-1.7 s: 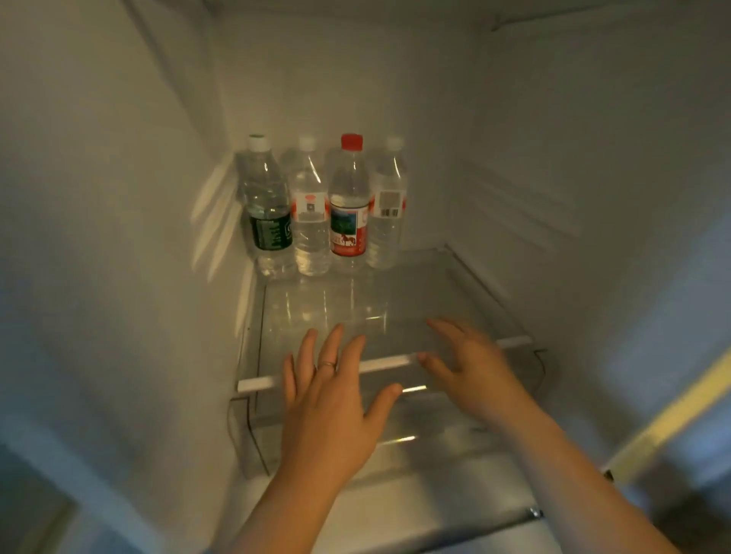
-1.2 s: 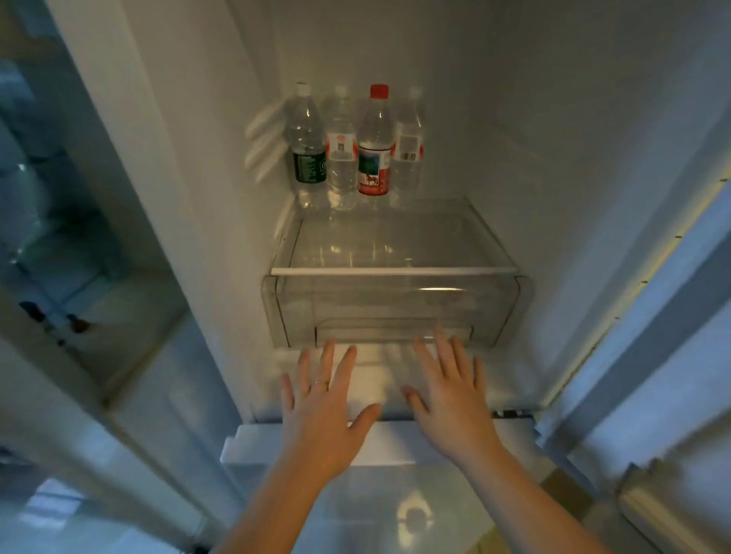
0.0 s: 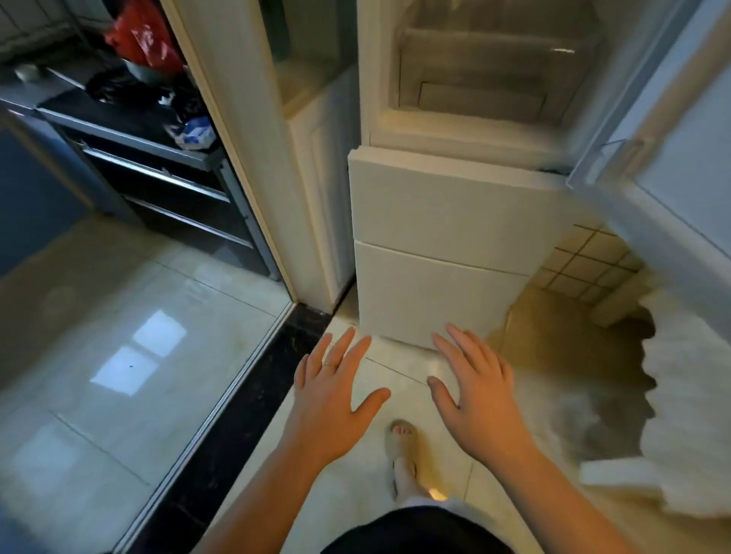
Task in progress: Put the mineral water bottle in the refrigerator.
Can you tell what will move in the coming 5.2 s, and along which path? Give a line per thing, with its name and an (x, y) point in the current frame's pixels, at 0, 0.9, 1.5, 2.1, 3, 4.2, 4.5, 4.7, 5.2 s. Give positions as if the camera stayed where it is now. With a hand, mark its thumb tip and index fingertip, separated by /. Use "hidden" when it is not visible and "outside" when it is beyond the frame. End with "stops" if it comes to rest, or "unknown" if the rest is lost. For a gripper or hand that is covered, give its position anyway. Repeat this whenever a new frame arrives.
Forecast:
left hand: (386, 384)/(364, 329) outside outside outside outside outside outside outside outside
right hand: (433, 377)/(434, 339) outside outside outside outside outside outside outside outside

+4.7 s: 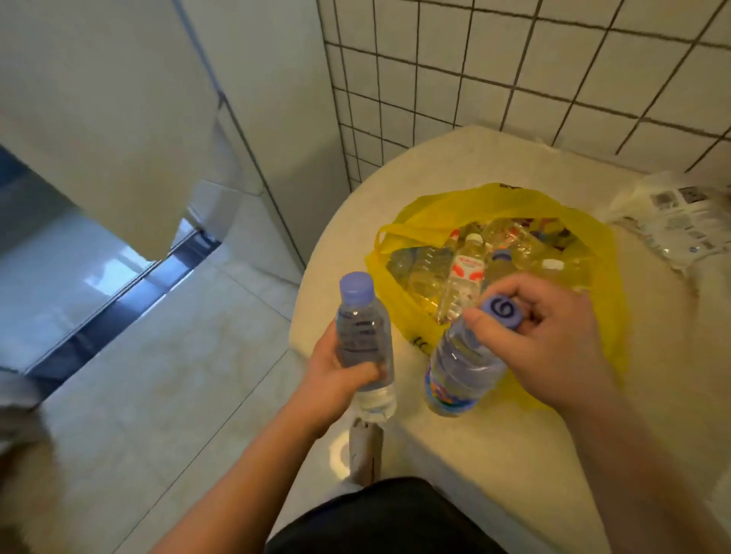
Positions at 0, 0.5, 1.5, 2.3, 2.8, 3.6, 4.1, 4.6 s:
blue-capped water bottle with white label: (365, 347) (163, 418) outside outside (0, 81) outside outside outside
blue Ganten bottle with colorful label: (468, 360) (198, 438) outside outside outside outside outside outside
left hand: (380, 372)/(378, 328) (170, 446)/(167, 394) outside outside outside outside outside outside
right hand: (464, 311)/(481, 315) (172, 405)/(207, 383) outside outside outside outside outside outside

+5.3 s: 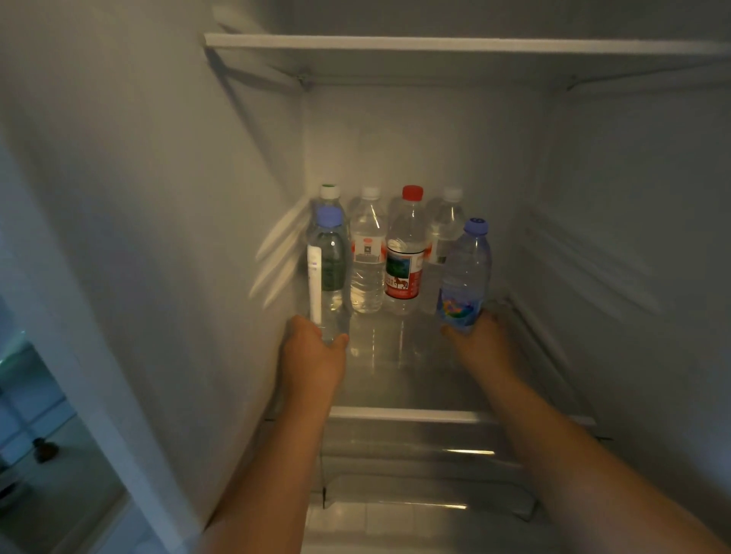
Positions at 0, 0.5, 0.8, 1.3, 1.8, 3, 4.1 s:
blue-capped water bottle with white label: (328, 276) (320, 261) (320, 261) (324, 264) (324, 264) (324, 264) hidden
blue Ganten bottle with colorful label: (465, 278) (483, 260) (480, 264) (478, 268) (478, 268) (478, 268) hidden
left hand: (345, 335)/(319, 333) (330, 314)/(317, 313) (330, 315)/(319, 316) (381, 351)/(364, 328) (373, 535)/(367, 443) unknown
right hand: (441, 324)/(452, 326) (464, 304)/(482, 305) (467, 310)/(477, 308) (449, 361)/(453, 339) (429, 520)/(451, 447) unknown

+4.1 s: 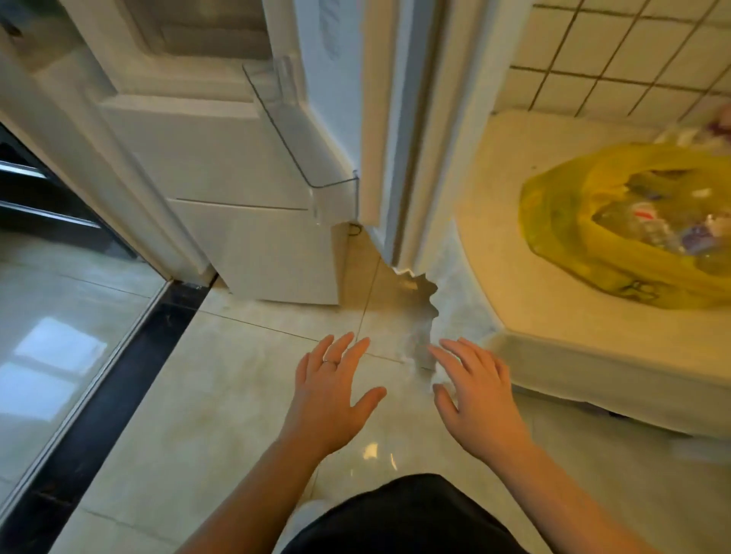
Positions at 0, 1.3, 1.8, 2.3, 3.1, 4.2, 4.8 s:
white-capped water bottle with red and white label: hidden (689, 211) (675, 216) (670, 220) (729, 225) (691, 339) outside
blue Ganten bottle with purple lettering: (702, 236) (702, 236) (693, 225) (679, 229) outside outside outside
left hand: (383, 381)/(363, 330) (693, 251)/(680, 230) (686, 252)/(663, 250) (696, 241)/(650, 248) (725, 226)/(725, 243) outside/(670, 342) outside
right hand: (438, 390)/(431, 353) outside (710, 231)/(713, 210) (674, 253)/(694, 205) outside outside/(701, 303) outside

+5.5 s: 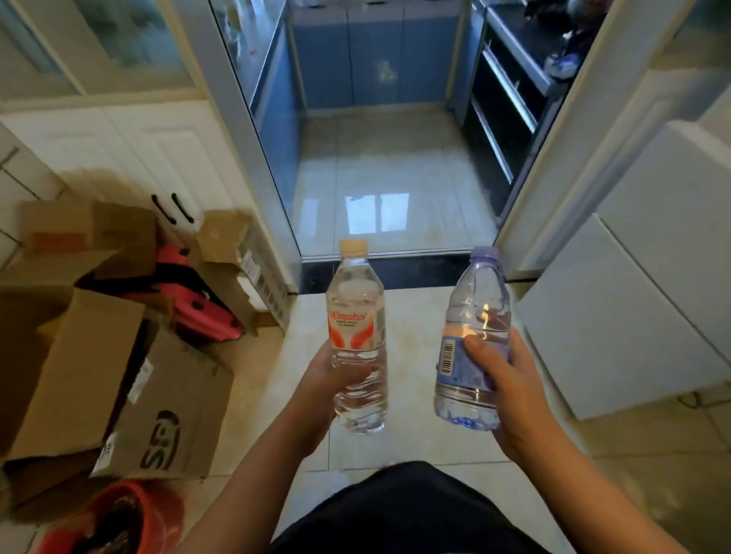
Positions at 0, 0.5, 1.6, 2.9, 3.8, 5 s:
white-capped water bottle with red and white label: (356, 337) (433, 162) outside outside outside outside
blue Ganten bottle with purple lettering: (474, 343) (512, 242) outside outside outside outside
left hand: (379, 364)/(376, 346) (439, 195)/(439, 199) outside outside outside outside
right hand: (461, 343)/(466, 322) (497, 188)/(510, 205) outside outside outside outside

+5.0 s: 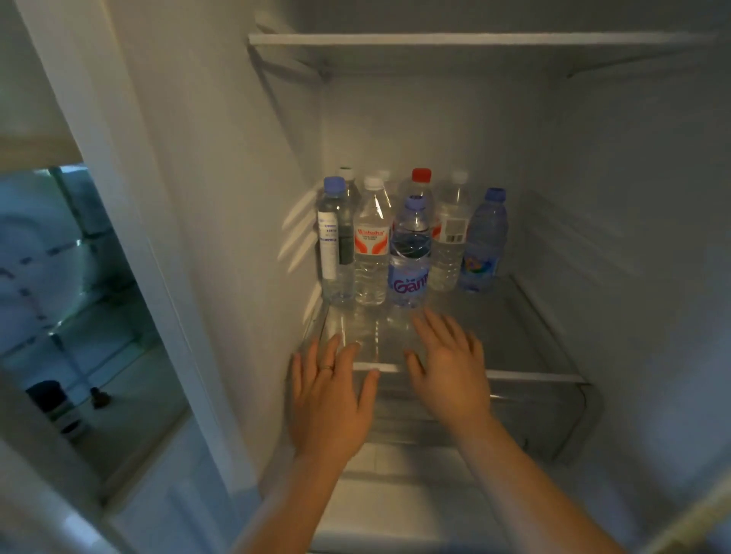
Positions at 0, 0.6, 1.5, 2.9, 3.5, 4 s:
left hand: (371, 372)/(354, 351) outside/(328, 498) unknown
right hand: (411, 355)/(416, 320) (393, 504)/(391, 452) unknown

